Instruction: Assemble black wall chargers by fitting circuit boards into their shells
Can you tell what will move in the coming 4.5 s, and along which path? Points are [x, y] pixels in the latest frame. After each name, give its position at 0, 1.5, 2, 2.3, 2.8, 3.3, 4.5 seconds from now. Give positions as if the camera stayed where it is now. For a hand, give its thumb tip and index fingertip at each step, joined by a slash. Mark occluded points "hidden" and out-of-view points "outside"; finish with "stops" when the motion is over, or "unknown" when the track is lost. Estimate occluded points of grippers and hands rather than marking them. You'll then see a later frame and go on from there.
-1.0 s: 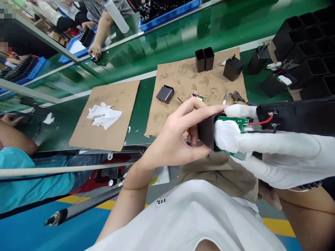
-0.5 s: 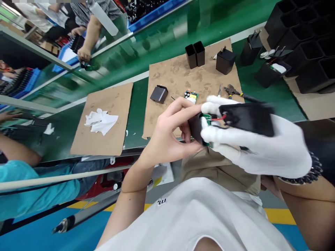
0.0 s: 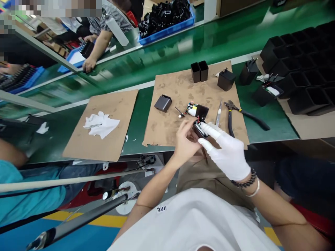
black charger shell: [199, 130] [189, 118] [188, 123] [190, 123] [192, 124] [192, 119] [195, 119]
left hand: [208, 138]/[200, 119] [179, 133]/[173, 116] [199, 134]/[200, 120] [199, 133]/[203, 122] [198, 135]/[194, 111] [183, 131]/[181, 119] [183, 121]/[185, 121]
right hand: [202, 139]/[200, 125] [204, 131]/[194, 122] [199, 131]/[194, 127] [202, 131]/[195, 126] [201, 133]/[195, 129] [198, 134]/[193, 124] [205, 117]/[202, 116]

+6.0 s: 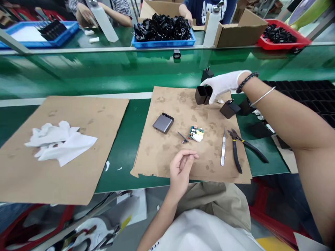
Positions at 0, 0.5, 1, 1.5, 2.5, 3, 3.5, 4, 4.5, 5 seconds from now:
black charger shell: [208, 94] [209, 185] [193, 180] [201, 181] [214, 196] [217, 197] [215, 197] [209, 180] [208, 178] [212, 164]
green circuit board with plug cap: [196, 133] [196, 133] [196, 124] [228, 181] [239, 195] [242, 197] [226, 193] [221, 186] [206, 177] [211, 164]
left hand: [194, 153]/[196, 155] [211, 203]/[216, 168] [199, 190]/[199, 162] [233, 209]/[207, 161] [255, 230]/[236, 176] [254, 229]/[240, 178] [245, 233]/[233, 182] [233, 221]/[217, 165] [221, 210]/[214, 164] [232, 187]/[209, 152]

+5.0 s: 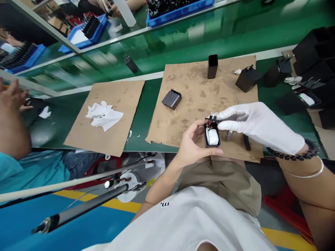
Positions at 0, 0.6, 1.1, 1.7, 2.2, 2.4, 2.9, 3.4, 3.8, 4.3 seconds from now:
black charger shell: [212, 135] [213, 125] [220, 125] [207, 125] [210, 127] [210, 126] [215, 122] [211, 128] [229, 84] [237, 37]
left hand: [226, 154]/[211, 124] [220, 127]/[214, 117] [200, 135]/[187, 114] [201, 126]/[206, 118] [202, 126]/[208, 122] [199, 125]/[204, 119] [204, 128]/[201, 115] [213, 140]/[206, 117] [208, 137]/[207, 123] [205, 133]/[208, 130]
right hand: [215, 126]/[213, 121] [218, 122]/[218, 119] [210, 131]/[208, 121] [210, 132]/[203, 127] [210, 130]/[204, 126] [212, 128]/[208, 125] [215, 124]/[213, 118] [212, 128]/[200, 128] [234, 77]/[232, 75] [234, 31]/[242, 23]

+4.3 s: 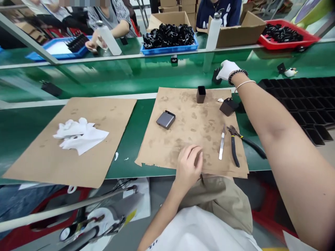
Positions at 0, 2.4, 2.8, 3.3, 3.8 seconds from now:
black charger shell: [217, 76] [180, 68] stops
black charger shell: [201, 94] [201, 94] [201, 94] [191, 130] [188, 158]
green circuit board with plug cap: [289, 72] [248, 70] [215, 102] [201, 132] [212, 118]
left hand: [200, 153]/[203, 150] [197, 136]/[201, 133] [203, 101]/[204, 86] [194, 142]/[192, 122] [201, 179]/[185, 145]
right hand: [215, 72]/[219, 68] [239, 57]/[239, 55] [215, 112]/[215, 107] [211, 137]/[195, 139] [225, 118]/[208, 105]

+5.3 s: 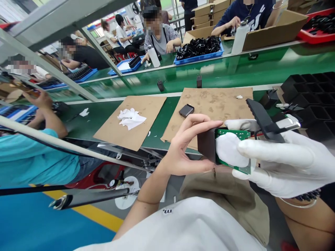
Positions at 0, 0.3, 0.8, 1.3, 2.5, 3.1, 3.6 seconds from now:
black charger shell: [207, 145] [207, 145] [208, 142] [214, 136] [218, 129] [208, 126] [207, 125]
green circuit board with plug cap: [232, 149] [232, 148] [222, 148] [214, 138] hidden hidden hidden
left hand: [221, 165]/[226, 123] [222, 166]/[226, 123] [217, 164]/[220, 126] [213, 157]/[214, 123] [225, 138]/[219, 124] [197, 136]/[197, 131] [208, 128]/[213, 126]
right hand: [231, 161]/[223, 147] [232, 157]/[219, 136] [225, 157]/[215, 151] [213, 147]/[202, 140] [225, 130]/[221, 126] [213, 135]/[209, 131] [212, 136]/[208, 132]

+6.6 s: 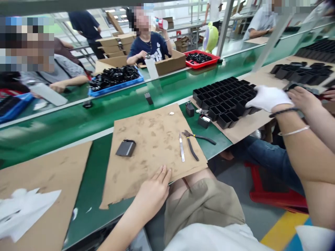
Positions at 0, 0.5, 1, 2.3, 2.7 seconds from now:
bunch of black charger shells: [246, 108] [187, 114] [124, 121] [124, 121] [121, 121]
bunch of black charger shells: hidden hidden hidden [153, 105] [147, 113]
left hand: [164, 182]/[170, 170] [171, 178]/[172, 168] [169, 177]/[172, 169] [173, 182]/[172, 171] [107, 123]/[109, 120]

